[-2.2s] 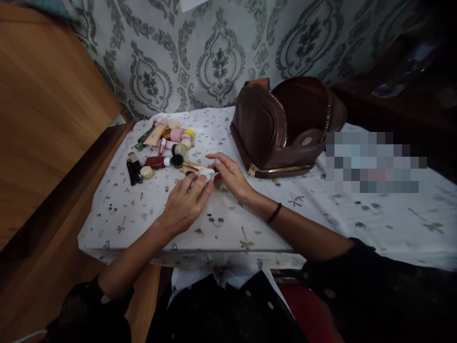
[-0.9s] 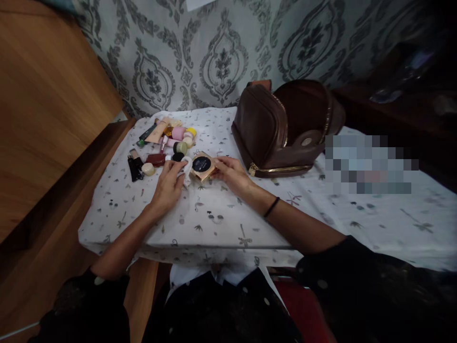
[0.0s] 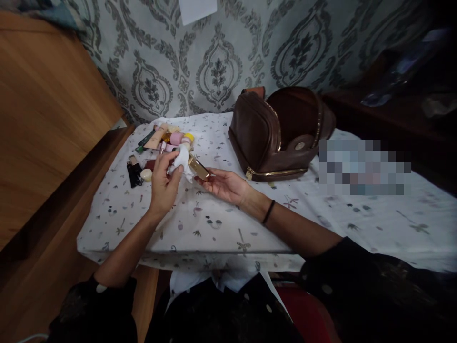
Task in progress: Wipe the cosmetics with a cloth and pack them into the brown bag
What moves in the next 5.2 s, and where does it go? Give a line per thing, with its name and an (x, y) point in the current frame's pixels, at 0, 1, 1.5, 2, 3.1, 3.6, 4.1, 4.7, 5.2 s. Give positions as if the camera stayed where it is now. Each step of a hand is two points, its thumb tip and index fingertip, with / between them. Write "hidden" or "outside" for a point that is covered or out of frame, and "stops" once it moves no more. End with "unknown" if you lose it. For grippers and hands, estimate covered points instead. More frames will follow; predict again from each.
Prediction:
gold square compact case: (199, 169) (203, 166) (206, 166) (205, 166) (209, 174) (278, 88) (282, 113) hidden hidden
white wiping cloth: (182, 162) (213, 185) (185, 172) (194, 178) (188, 172) (188, 179) (190, 175) stops
left hand: (183, 166)/(181, 153) (198, 191)/(216, 188) (182, 175)/(187, 164) (190, 183)/(194, 175) (186, 173)/(186, 166) (192, 176)/(190, 171) (193, 177)/(191, 172) stops
right hand: (205, 167)/(202, 170) (212, 159)/(203, 166) (215, 157)/(199, 165) (214, 160)/(204, 166) (215, 158)/(200, 169) (284, 75)/(279, 86) (287, 107)/(280, 104) (277, 123)/(271, 122) (286, 118)/(279, 123)

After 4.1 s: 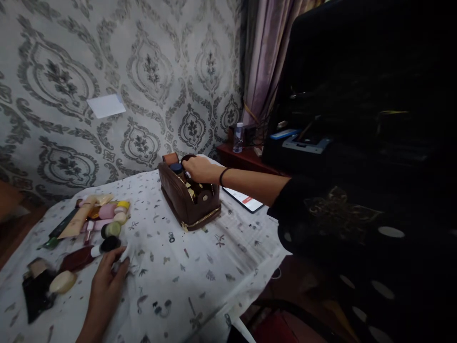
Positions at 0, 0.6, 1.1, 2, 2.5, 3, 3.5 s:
white wiping cloth: (125, 254) (128, 254) (125, 257) (127, 260) (84, 246) (91, 247) (90, 253)
left hand: (128, 257)/(127, 249) (130, 257)/(130, 250) (127, 258)/(129, 250) (125, 263)/(133, 250) (78, 258)/(89, 242) (82, 264)/(89, 243) (83, 265)/(91, 245)
right hand: (189, 173)/(185, 170) (190, 180)/(188, 179) (191, 180)/(190, 182) (184, 233)/(172, 230) (137, 260)/(129, 263) (139, 264)/(130, 269) (138, 266)/(130, 271)

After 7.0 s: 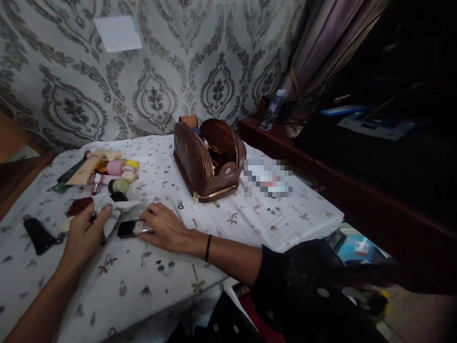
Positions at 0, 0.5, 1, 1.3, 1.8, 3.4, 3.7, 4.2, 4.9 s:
white wiping cloth: (104, 207) (134, 221) (131, 215) (129, 212) (125, 206) (126, 208) (116, 209) (141, 214) (123, 214)
beige foundation bottle with black cap: (135, 228) (142, 229) (139, 227) (139, 225) hidden (143, 215) (145, 209) (150, 203) (150, 201)
left hand: (115, 206)/(112, 210) (135, 225)/(132, 224) (140, 219)/(141, 219) (138, 215)/(139, 217) (133, 196)/(132, 205) (126, 198)/(125, 202) (117, 200)/(115, 199) (133, 195)/(135, 192) (121, 194)/(123, 186)

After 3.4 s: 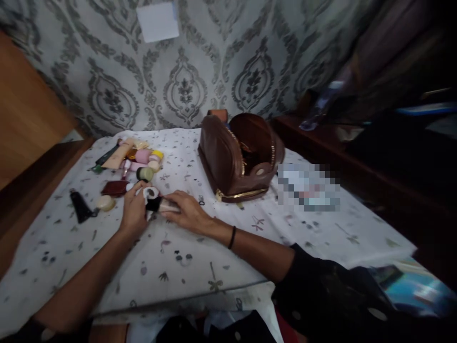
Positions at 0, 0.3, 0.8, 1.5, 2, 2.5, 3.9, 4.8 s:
white wiping cloth: (149, 196) (140, 196) (162, 204) (146, 202) (156, 209) (144, 191) (147, 194) (162, 196)
beige foundation bottle with black cap: (161, 205) (162, 200) (166, 195) (167, 194) (168, 196) (170, 191) (163, 202) (170, 188)
left hand: (151, 187)/(149, 191) (142, 187)/(140, 186) (158, 185)/(159, 182) (147, 182)/(148, 175) (159, 191)/(161, 183) (130, 175)/(134, 173) (155, 195)/(159, 180) (160, 197)/(162, 190)
right hand: (159, 216)/(159, 201) (162, 209)/(161, 200) (168, 205)/(166, 197) (166, 203)/(168, 194) (166, 204)/(169, 197) (167, 196)/(167, 189) (160, 211)/(159, 192) (163, 208)/(167, 188)

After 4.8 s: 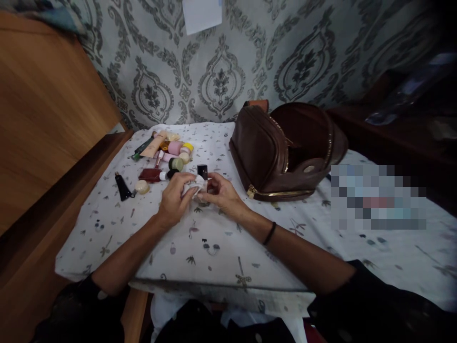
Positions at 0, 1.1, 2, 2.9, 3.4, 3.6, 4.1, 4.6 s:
white wiping cloth: (196, 185) (183, 182) (183, 184) (194, 193) (192, 189) (185, 188) (199, 191) (189, 186)
beige foundation bottle with black cap: (203, 178) (199, 183) (199, 184) (207, 184) (207, 185) (200, 189) (197, 219) (207, 191)
left hand: (194, 186)/(197, 179) (186, 178)/(187, 174) (187, 178)/(186, 174) (196, 192)/(200, 189) (192, 186)/(196, 182) (189, 183)/(192, 177) (198, 193)/(203, 190) (191, 185)/(193, 180)
right hand: (196, 197)/(200, 178) (197, 193)/(199, 172) (198, 195)/(199, 172) (208, 176)/(208, 175) (207, 183)/(206, 169) (206, 183)/(205, 168) (191, 227)/(182, 210) (204, 186)/(207, 179)

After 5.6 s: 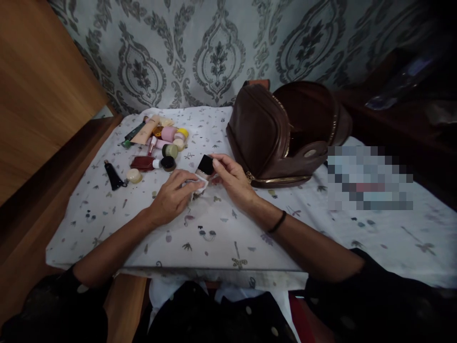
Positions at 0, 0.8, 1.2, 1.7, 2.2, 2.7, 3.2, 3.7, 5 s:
white wiping cloth: (199, 184) (194, 187) (201, 185) (187, 186) (197, 183) (183, 183) (199, 184) (179, 180) (193, 185)
beige foundation bottle with black cap: (203, 173) (203, 177) (206, 174) (203, 173) (207, 172) (203, 169) (211, 172) (204, 171) (336, 71)
left hand: (190, 189)/(208, 185) (183, 187)/(200, 186) (191, 188)/(205, 188) (179, 188)/(192, 188) (190, 186)/(201, 187) (177, 182)/(187, 183) (192, 189)/(204, 188) (183, 181)/(186, 179) (201, 182)/(192, 176)
right hand: (211, 161)/(207, 158) (205, 164)/(203, 156) (208, 160)/(207, 159) (206, 163)/(210, 164) (207, 161)/(208, 167) (204, 173)/(208, 166) (203, 165)/(214, 174) (211, 161)/(213, 167) (341, 74)/(347, 57)

